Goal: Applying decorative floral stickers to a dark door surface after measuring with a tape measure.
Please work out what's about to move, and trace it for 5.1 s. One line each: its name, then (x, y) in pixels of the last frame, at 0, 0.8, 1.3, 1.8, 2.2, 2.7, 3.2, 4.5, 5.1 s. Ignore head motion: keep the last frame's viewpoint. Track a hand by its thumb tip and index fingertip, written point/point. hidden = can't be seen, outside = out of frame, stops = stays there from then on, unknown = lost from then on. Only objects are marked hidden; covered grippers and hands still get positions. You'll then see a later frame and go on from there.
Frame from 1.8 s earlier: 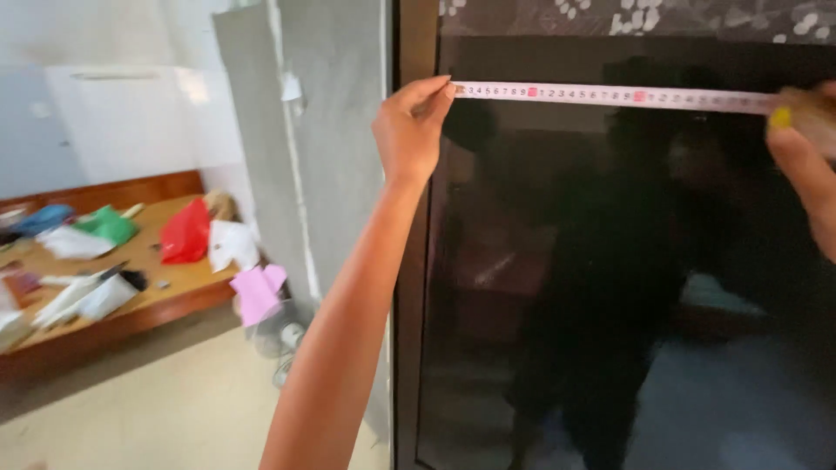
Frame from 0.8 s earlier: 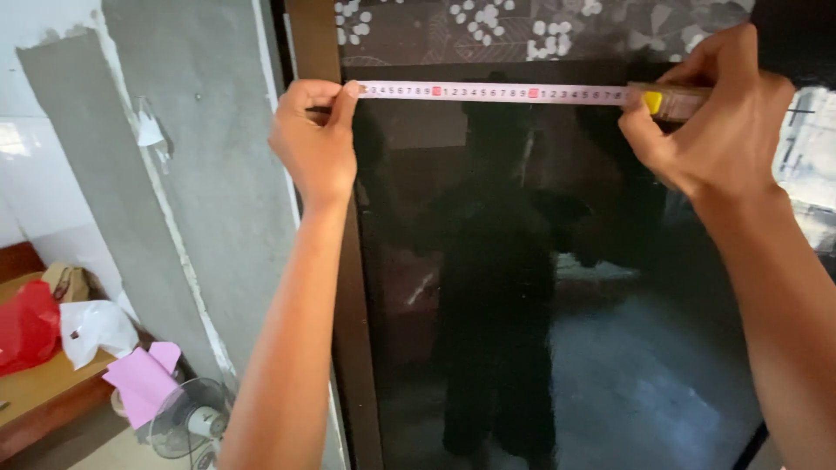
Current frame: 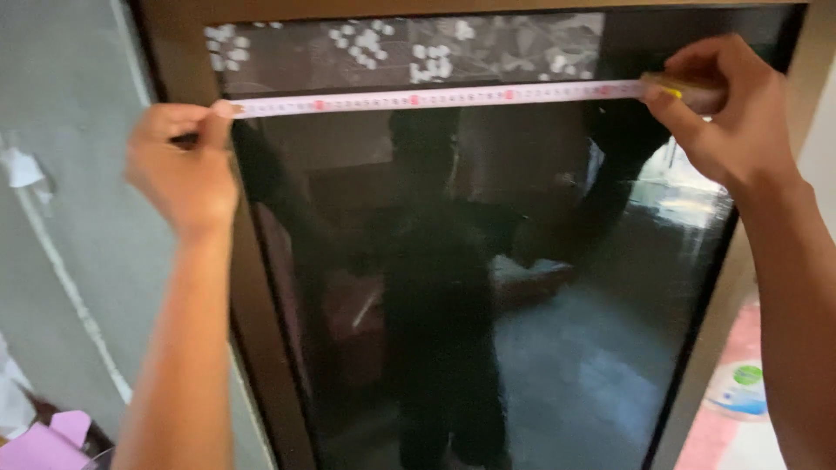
yellow tape measure: (690, 95) (685, 85) (684, 88) (709, 183) (596, 369) outside hidden hidden hidden
left hand: (224, 102)/(212, 120) (218, 105)/(205, 121) (219, 105)/(209, 121) (229, 176)/(240, 166) outside unknown
right hand: (652, 88)/(674, 68) (646, 74)/(667, 74) (647, 73)/(650, 74) (691, 161)/(681, 155) (569, 357)/(551, 336) outside unknown

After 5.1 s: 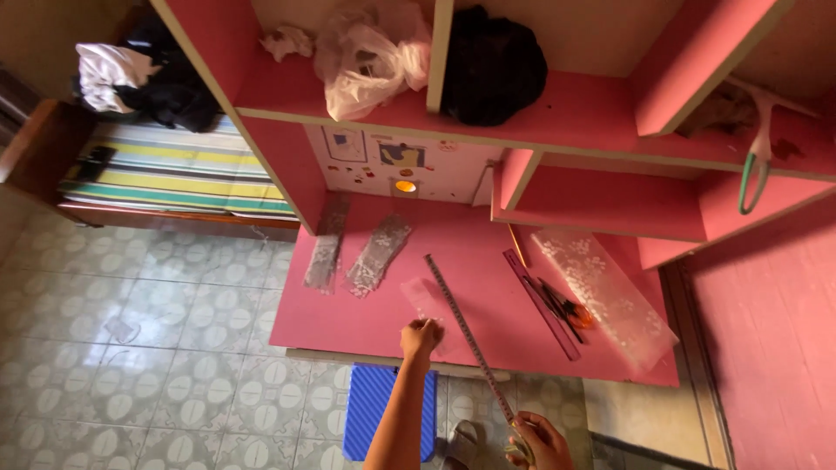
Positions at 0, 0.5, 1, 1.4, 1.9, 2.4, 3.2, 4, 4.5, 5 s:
yellow tape measure: (522, 446) (543, 453) (492, 441) outside outside (539, 411) (509, 331) outside hidden hidden
translucent floral sticker strip: (426, 311) (441, 283) (357, 221) (268, 209) (220, 225) (342, 327) (350, 377) outside hidden hidden
left hand: (433, 327)/(437, 326) (459, 301)/(431, 251) (361, 203)/(366, 180) (283, 182)/(237, 76) (246, 188)/(194, 64) (341, 304)/(321, 276) (346, 370)/(322, 335) outside unknown
right hand: (517, 419)/(514, 419) (535, 426)/(527, 419) (493, 372)/(480, 355) (443, 394)/(438, 364) (415, 410)/(418, 372) (527, 390)/(540, 381) (485, 332)/(525, 311) unknown

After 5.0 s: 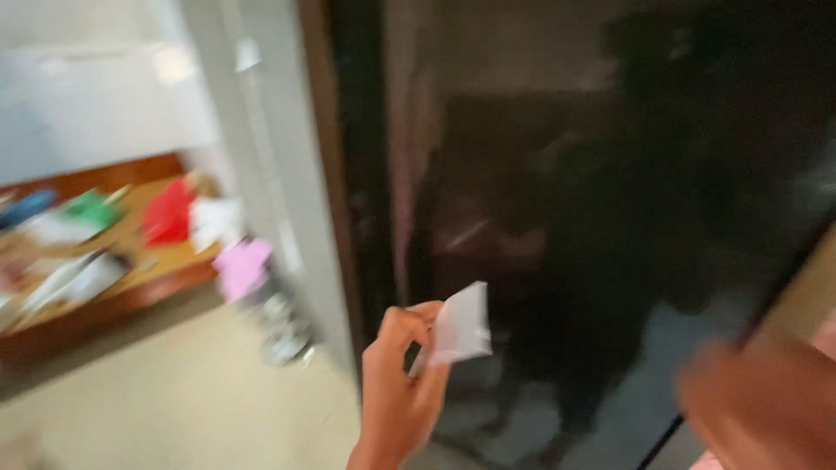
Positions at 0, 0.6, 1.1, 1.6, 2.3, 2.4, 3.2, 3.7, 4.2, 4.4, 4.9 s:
translucent floral sticker strip: (458, 326) (782, 179) outside outside outside outside outside outside outside outside outside
left hand: (440, 344)/(426, 344) (685, 232)/(707, 124) outside outside (759, 88)/outside (761, 85)/outside (761, 85)/outside (761, 82)/outside (761, 80)/outside (764, 79)/outside (758, 74)/outside

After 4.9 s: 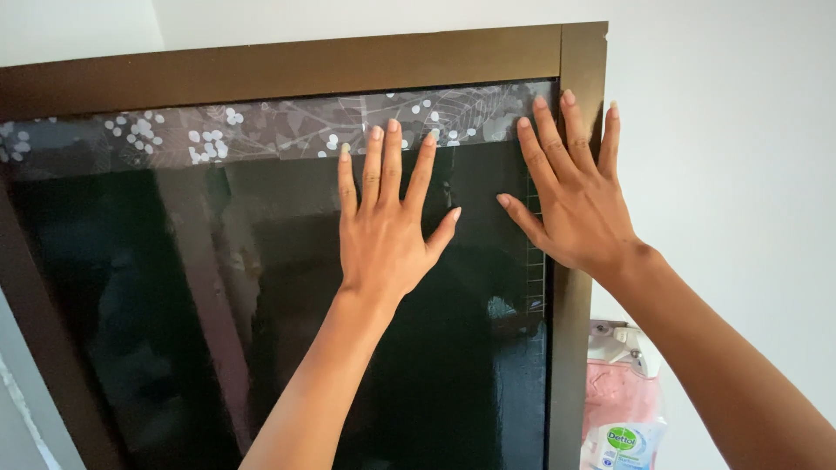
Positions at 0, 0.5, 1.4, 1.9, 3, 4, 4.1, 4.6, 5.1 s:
translucent floral sticker strip: (460, 116) (457, 113) (454, 116) (451, 116) (430, 115) (430, 122) (436, 122) stops
left hand: (459, 206)/(431, 135) (455, 207)/(426, 137) (455, 197)/(418, 125) (440, 191)/(419, 124) (377, 187)/(372, 130) (388, 189)/(371, 132) (384, 194)/(372, 133) stops
right hand: (497, 197)/(518, 119) (491, 196)/(522, 114) (464, 195)/(493, 113) (476, 185)/(510, 117) (385, 167)/(373, 103) (457, 184)/(456, 127) (466, 186)/(463, 127) (477, 193)/(478, 120) (479, 188)/(489, 117)

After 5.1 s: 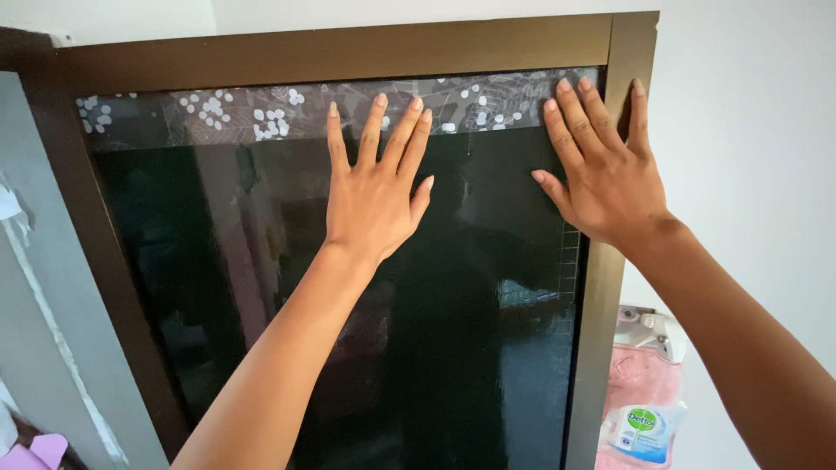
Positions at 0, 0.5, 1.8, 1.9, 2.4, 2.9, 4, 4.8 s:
left hand: (436, 179)/(429, 115) (437, 176)/(428, 112) (483, 183)/(470, 116) stops
right hand: (531, 172)/(545, 103) (531, 172)/(553, 103) (548, 191)/(571, 126) (548, 192)/(571, 126) (545, 186)/(583, 118) (536, 155)/(591, 99) (528, 173)/(554, 109) (490, 172)/(509, 102)

